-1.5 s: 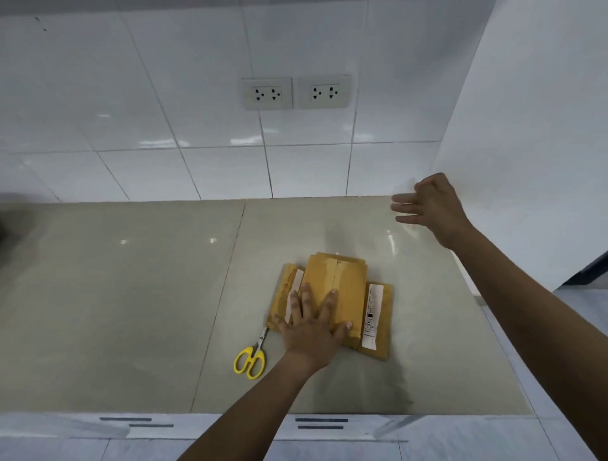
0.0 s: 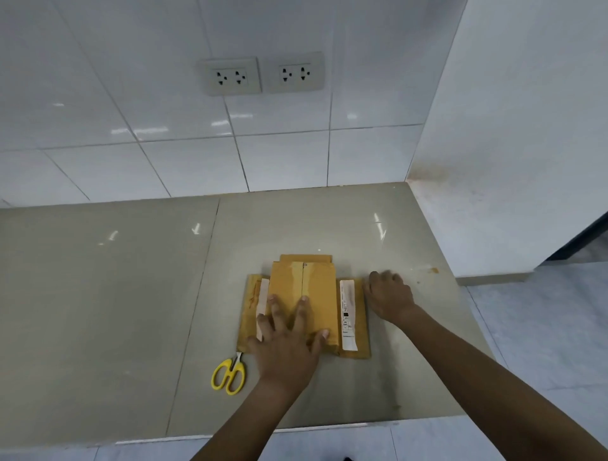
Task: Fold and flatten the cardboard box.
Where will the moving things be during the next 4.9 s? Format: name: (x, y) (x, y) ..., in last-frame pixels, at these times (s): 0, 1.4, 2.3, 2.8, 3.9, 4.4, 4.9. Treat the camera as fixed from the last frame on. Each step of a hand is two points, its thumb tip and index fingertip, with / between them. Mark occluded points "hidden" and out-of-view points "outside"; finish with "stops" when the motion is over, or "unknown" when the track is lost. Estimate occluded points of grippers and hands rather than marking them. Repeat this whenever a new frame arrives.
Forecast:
brown cardboard box: (304, 306) (305, 306) (301, 305) (301, 301) (282, 274) (282, 281) (294, 282)
left hand: (324, 330)/(300, 295) (249, 300)/(244, 282) (305, 347)/(262, 281) (308, 346)/(258, 284) (238, 283)/(245, 268) (240, 287)/(244, 264) (283, 300)/(277, 261)
right hand: (369, 282)/(376, 283) (362, 291)/(370, 277) (312, 242)/(334, 278) (313, 245)/(328, 274) (371, 226)/(346, 250) (325, 249)/(320, 267) (333, 268)/(318, 280)

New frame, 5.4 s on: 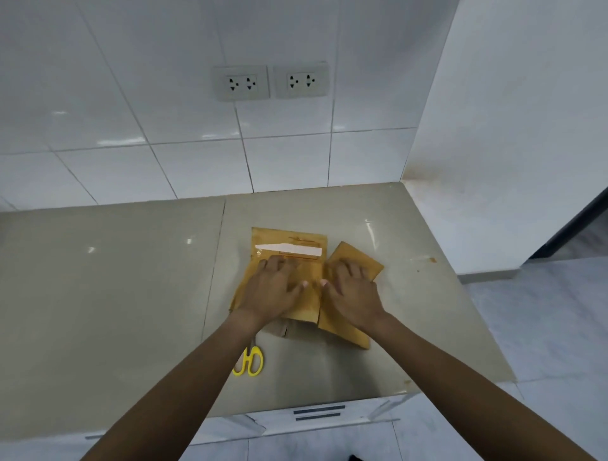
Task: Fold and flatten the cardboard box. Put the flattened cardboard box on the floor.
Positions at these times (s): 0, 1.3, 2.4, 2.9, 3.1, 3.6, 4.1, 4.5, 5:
brown cardboard box: (306, 285) (300, 292) (360, 304) (490, 352) (548, 363) outside outside (583, 321) (501, 298)
left hand: (306, 282)/(297, 260) (252, 257)/(242, 253) (305, 284)/(279, 284) (439, 342)/(398, 313) (511, 365)/(464, 316) (595, 380)/(566, 337) outside/(597, 330) (583, 350)/(535, 309) (505, 319)/(470, 290)
right hand: (323, 278)/(332, 265) (350, 282)/(373, 277) (410, 287)/(423, 278) (548, 332)/(556, 321) outside outside outside outside (520, 294)/(522, 291)

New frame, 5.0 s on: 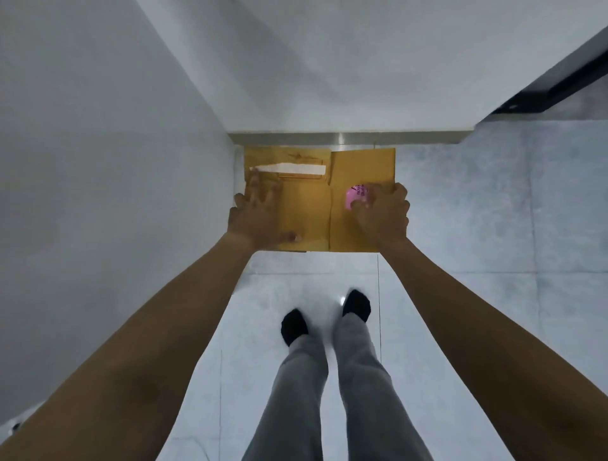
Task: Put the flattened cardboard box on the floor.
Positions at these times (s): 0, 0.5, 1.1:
brown cardboard box: (320, 200) (321, 178) (322, 171)
left hand: (302, 239)/(276, 179) (312, 198)/(297, 166) (314, 191)/(309, 167)
right hand: (354, 197)/(371, 190) (338, 179)/(348, 172) (330, 186)/(340, 168)

